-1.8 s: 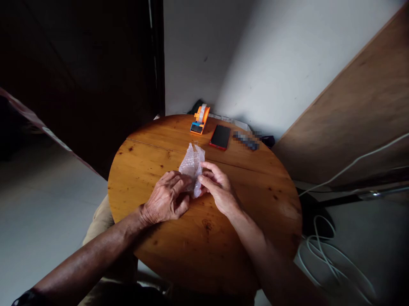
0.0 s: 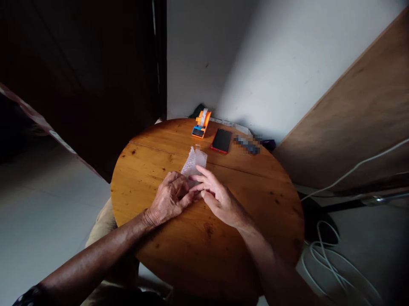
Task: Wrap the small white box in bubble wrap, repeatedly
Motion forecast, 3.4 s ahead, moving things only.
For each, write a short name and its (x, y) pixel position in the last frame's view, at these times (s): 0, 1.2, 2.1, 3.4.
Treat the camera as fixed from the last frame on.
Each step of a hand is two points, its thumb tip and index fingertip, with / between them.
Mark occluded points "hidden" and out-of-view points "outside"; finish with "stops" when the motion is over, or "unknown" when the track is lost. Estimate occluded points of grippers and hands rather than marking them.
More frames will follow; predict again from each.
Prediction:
clear bubble wrap sheet: (195, 165) (196, 171) (196, 175) (197, 170)
left hand: (195, 192)/(188, 193) (191, 187)/(197, 167) (194, 189)/(199, 170) (192, 190)/(200, 180)
right hand: (202, 192)/(194, 166) (208, 174)/(196, 168) (199, 164)/(194, 167) (197, 160)/(201, 161)

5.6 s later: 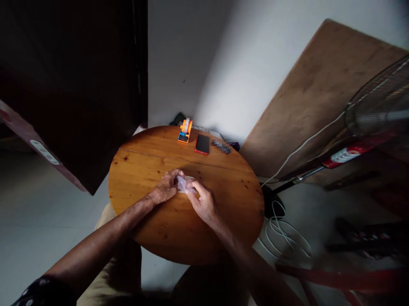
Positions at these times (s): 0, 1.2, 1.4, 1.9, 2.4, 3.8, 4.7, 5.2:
clear bubble wrap sheet: (185, 184) (185, 173) (186, 175) (186, 175) (186, 179) (187, 181) (184, 181) (183, 181)
left hand: (184, 185)/(183, 178) (185, 172)/(185, 172) (188, 173)/(188, 165) (189, 172)/(182, 160) (189, 176)/(183, 160) (190, 174)/(188, 166) (187, 173)/(184, 174) (187, 173)/(183, 175)
right hand: (189, 189)/(186, 191) (187, 178)/(187, 161) (188, 176)/(188, 161) (187, 176)/(191, 159) (192, 168)/(193, 160) (193, 170)/(190, 163) (192, 176)/(185, 177) (193, 182)/(185, 183)

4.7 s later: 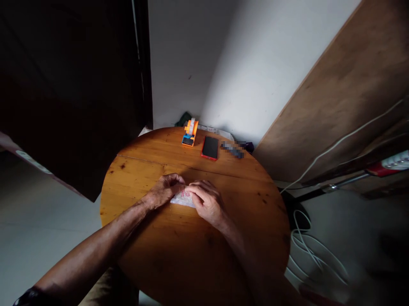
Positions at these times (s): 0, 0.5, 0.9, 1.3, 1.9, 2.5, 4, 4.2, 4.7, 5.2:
right hand: (193, 191)/(184, 192) (194, 199)/(185, 200) (196, 200)/(185, 200) (200, 197)/(187, 195) (199, 201)/(187, 199) (194, 202)/(188, 182) (193, 202)/(189, 197) (193, 201)/(188, 198) (194, 201)/(189, 200) (193, 203)/(190, 202)

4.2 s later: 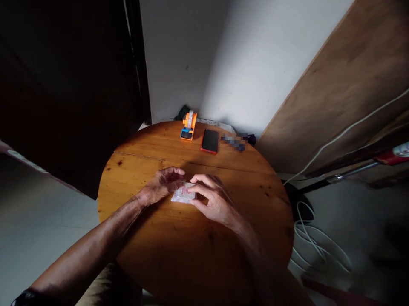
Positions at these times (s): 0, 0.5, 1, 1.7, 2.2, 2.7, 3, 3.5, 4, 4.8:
small white box with red print: (184, 193) (184, 193) (184, 194) (184, 193) (184, 193) (185, 194) (185, 193) (188, 197) (188, 199) (189, 201)
left hand: (186, 183)/(183, 175) (186, 183)/(184, 175) (187, 183)/(184, 175) (184, 182)/(183, 173) (184, 182)/(182, 173) (184, 183)/(184, 174) (185, 185)/(185, 175) (190, 194)/(191, 177) (188, 196)/(190, 174) (188, 199)/(192, 171)
right hand: (193, 196)/(187, 193) (193, 195)/(188, 195) (192, 197)/(189, 197) (195, 197)/(190, 194) (194, 195)/(189, 193) (194, 188)/(190, 193) (198, 183)/(194, 187) (205, 176)/(202, 178) (205, 176)/(203, 167) (197, 177)/(198, 166)

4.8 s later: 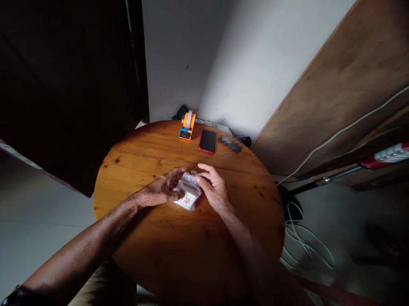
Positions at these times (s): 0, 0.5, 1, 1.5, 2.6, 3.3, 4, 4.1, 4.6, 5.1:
clear bubble wrap sheet: (189, 190) (192, 187) (193, 183) (193, 188) (196, 185) (195, 181) (194, 181) (194, 180) (189, 176) (189, 175)
small white box with red print: (187, 200) (190, 200) hidden hidden hidden hidden (183, 193) (184, 192) (186, 187) (186, 187)
left hand: (187, 197)/(190, 170) (188, 199)/(189, 167) (190, 198)/(188, 163) (189, 194)/(190, 176) (181, 178)/(183, 168) (181, 175)/(180, 165) (177, 179)/(177, 178) (177, 180)/(176, 177) (166, 171)/(165, 174) (162, 168)/(161, 171)
right hand: (196, 176)/(196, 165) (201, 173)/(203, 164) (200, 173)/(201, 164) (208, 167)/(209, 161) (207, 171)/(207, 178) (207, 169)/(207, 174) (215, 164)/(213, 168) (216, 164)/(214, 167) (217, 163)/(216, 167) (219, 164)/(218, 169)

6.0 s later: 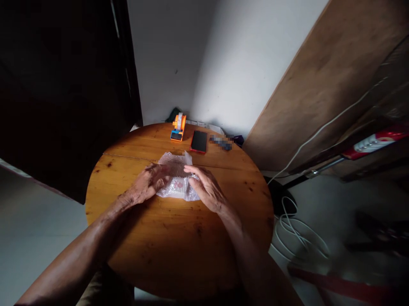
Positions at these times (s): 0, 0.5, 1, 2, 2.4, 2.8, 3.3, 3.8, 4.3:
clear bubble wrap sheet: (176, 176) (171, 197) (175, 201) (176, 191) (179, 188) (177, 183) stops
small white box with red print: (178, 185) (178, 185) (178, 187) (226, 175) (226, 175) (226, 175) (226, 175) (223, 175) (211, 165)
left hand: (170, 177)/(171, 171) (165, 188)/(169, 187) (175, 202)/(179, 171) (181, 216)/(187, 182) (180, 206)/(181, 178) (177, 200)/(174, 172) (181, 211)/(188, 183) (182, 224)/(193, 195) (183, 224)/(192, 195)
right hand: (190, 179)/(183, 169) (187, 202)/(188, 209) (183, 198)/(180, 183) (185, 185)/(179, 179) (193, 181)/(192, 174) (195, 179)/(194, 170) (196, 181)/(194, 175) (222, 176)/(225, 160) (211, 170)/(214, 156)

